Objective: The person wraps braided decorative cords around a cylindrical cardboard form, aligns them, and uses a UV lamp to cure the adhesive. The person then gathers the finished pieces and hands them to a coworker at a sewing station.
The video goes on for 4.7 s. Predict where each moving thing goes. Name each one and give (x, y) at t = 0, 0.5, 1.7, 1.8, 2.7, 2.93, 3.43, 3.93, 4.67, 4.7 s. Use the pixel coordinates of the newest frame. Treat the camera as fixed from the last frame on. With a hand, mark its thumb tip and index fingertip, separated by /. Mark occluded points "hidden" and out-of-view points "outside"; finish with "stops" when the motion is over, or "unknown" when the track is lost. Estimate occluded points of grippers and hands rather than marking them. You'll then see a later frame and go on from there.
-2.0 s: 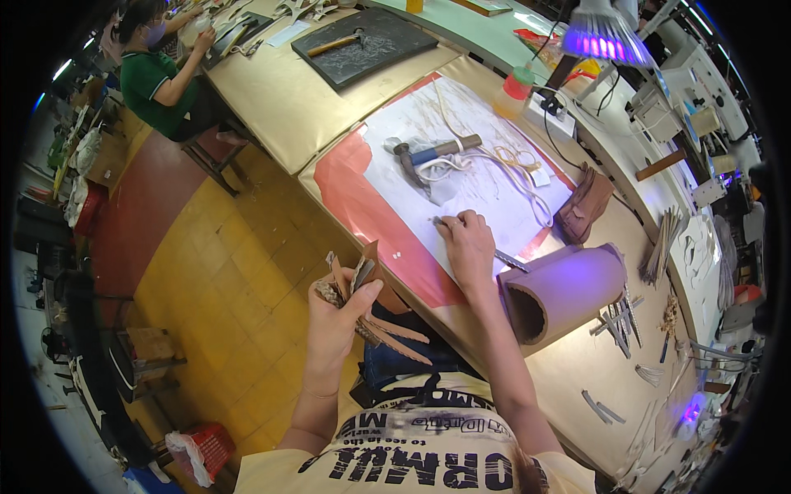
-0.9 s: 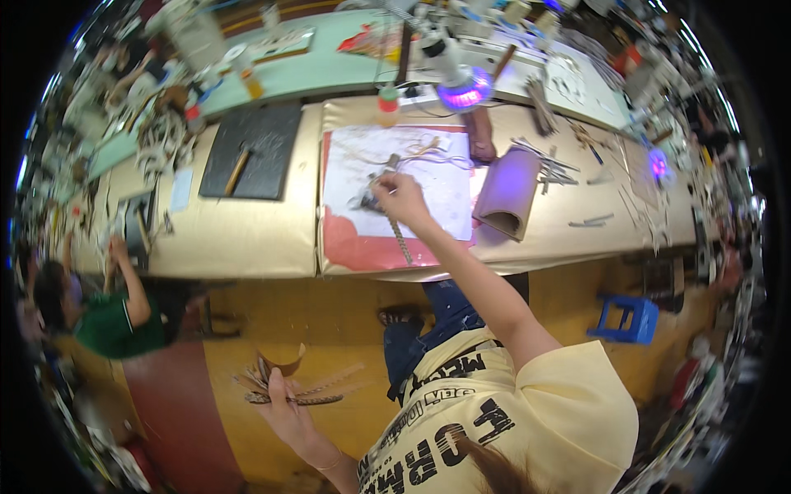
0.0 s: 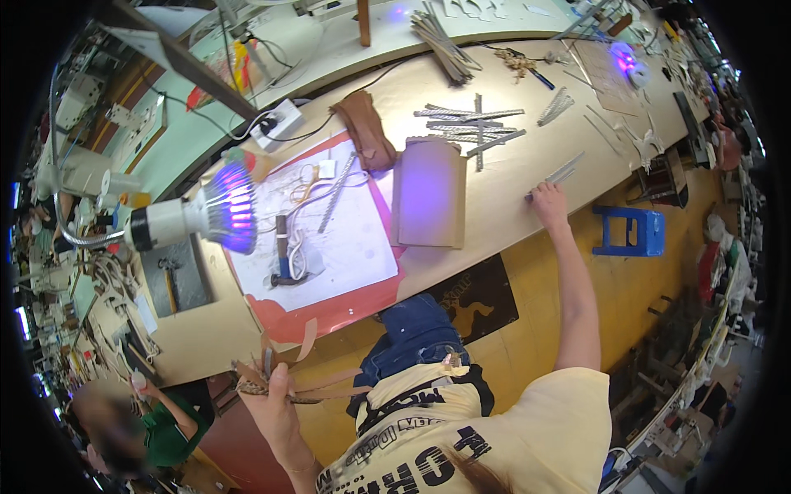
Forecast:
bundle of braided leather straps: (274, 387) (287, 380) (303, 434) (306, 458) outside outside outside outside (99, 435) (97, 433)
plain brown leather strip: (305, 342) (317, 343) (287, 409) (282, 435) outside outside outside (173, 493) (95, 427) (93, 426)
silver braided strip: (552, 183) (526, 196) (469, 224) (407, 346) (255, 485) (222, 479) outside (164, 490) (92, 431) (91, 430)
left hand: (279, 367)/(264, 358) (288, 358)/(268, 345) (299, 419)/(300, 420) (298, 446)/(301, 447) outside outside outside (175, 493)/(176, 493) (97, 433)/(99, 432) (94, 430)/(95, 428)
right hand: (535, 197)/(535, 193) (542, 181)/(547, 168) (491, 185)/(479, 176) (389, 318)/(379, 319) (265, 481)/(267, 474) (231, 476)/(233, 471) outside (171, 493)/(172, 492) (96, 428)/(97, 426) (95, 427)/(95, 425)

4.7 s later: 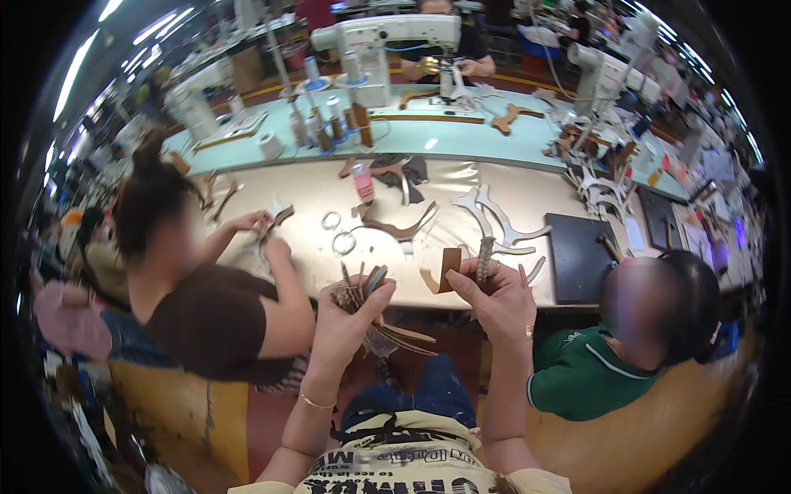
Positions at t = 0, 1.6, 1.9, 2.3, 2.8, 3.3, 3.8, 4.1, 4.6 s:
bundle of braided leather straps: (365, 305) (446, 185) (442, 177) (442, 172) (435, 163) (437, 140) (452, 144) (460, 134) (454, 147)
plain brown leather strip: (447, 270) (513, 151) (515, 148) (491, 152) (487, 142) stops
silver braided strip: (484, 261) (541, 163) (517, 147) (483, 149) (486, 110) (495, 131) (502, 148) (501, 136) (492, 150)
left hand: (390, 286)/(390, 288) (459, 179)/(458, 185) (452, 175)/(453, 181) (455, 170)/(456, 177) (443, 160)/(444, 166) (447, 134)/(444, 141) (458, 133)/(462, 143) (469, 121)/(473, 131) (466, 138)/(464, 145)
right hand: (451, 275)/(453, 273) (530, 159)/(543, 155) (511, 144)/(516, 143) (481, 149)/(487, 147) (476, 113)/(472, 115) (459, 109)/(427, 116) (498, 137)/(494, 142) (497, 127)/(492, 130) (483, 148)/(479, 138)

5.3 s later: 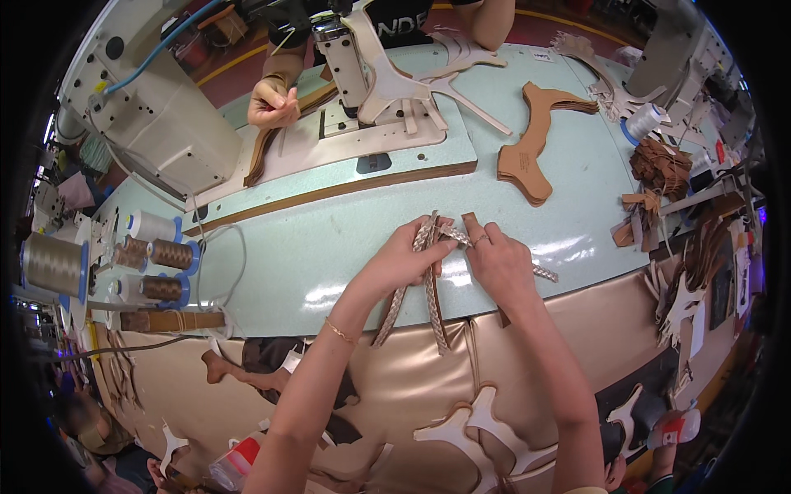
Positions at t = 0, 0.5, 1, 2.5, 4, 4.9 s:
bundle of braided leather straps: (420, 274) (419, 271) (412, 271) (394, 285) (407, 283) (410, 283)
plain brown leather strip: (486, 262) (487, 263) (476, 250) (433, 227) stops
silver braided strip: (497, 252) (498, 252) (487, 208) (424, 192) (329, 130) (282, 75)
left hand: (454, 245)/(447, 233) (458, 247)/(451, 229) (442, 240)/(444, 219) (427, 266)/(422, 229) (429, 263)/(430, 232) (429, 265)/(431, 240)
right hand: (472, 249)/(472, 218) (470, 248)/(474, 219) (481, 207)/(481, 197) (392, 161)/(386, 173) (288, 89)/(278, 102) (247, 41)/(240, 45)

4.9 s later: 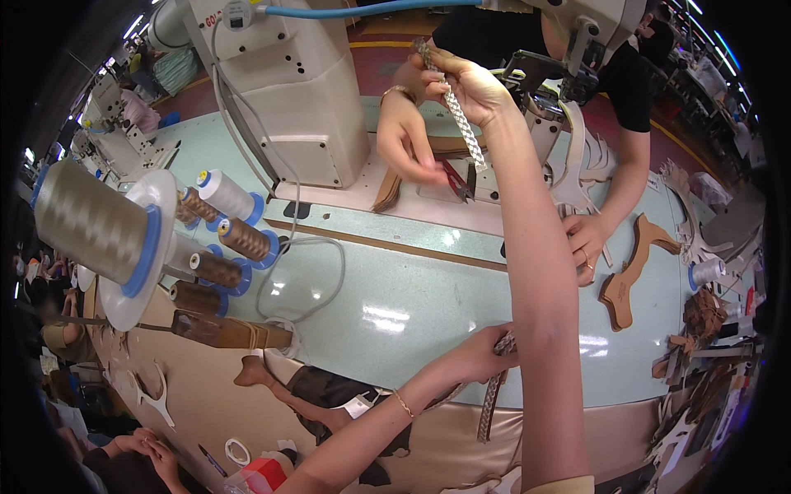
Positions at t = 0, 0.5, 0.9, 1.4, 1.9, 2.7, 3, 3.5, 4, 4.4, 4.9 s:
bundle of braided leather straps: (497, 364) (497, 364) (496, 366) (497, 362) (464, 369) outside outside (478, 462) outside outside outside
silver braided strip: (454, 107) (456, 105) (462, 121) (457, 182) (584, 352) (585, 384) (587, 385) (597, 391) stops
left hand: (525, 358)/(525, 330) (524, 358)/(524, 330) (517, 356)/(521, 330) (527, 356)/(527, 334) (501, 332)/(508, 326) outside (540, 492)/(537, 489) (504, 440)/(507, 440) outside outside outside
right hand: (433, 50)/(419, 49) (443, 46)/(424, 45) (457, 71)/(434, 66) (439, 131)/(415, 133) (616, 311)/(593, 280) (619, 358)/(618, 344) (621, 357)/(622, 343) (626, 360)/(624, 346) (625, 362)/(624, 346) (625, 364)/(623, 354) (639, 364)/(622, 350)

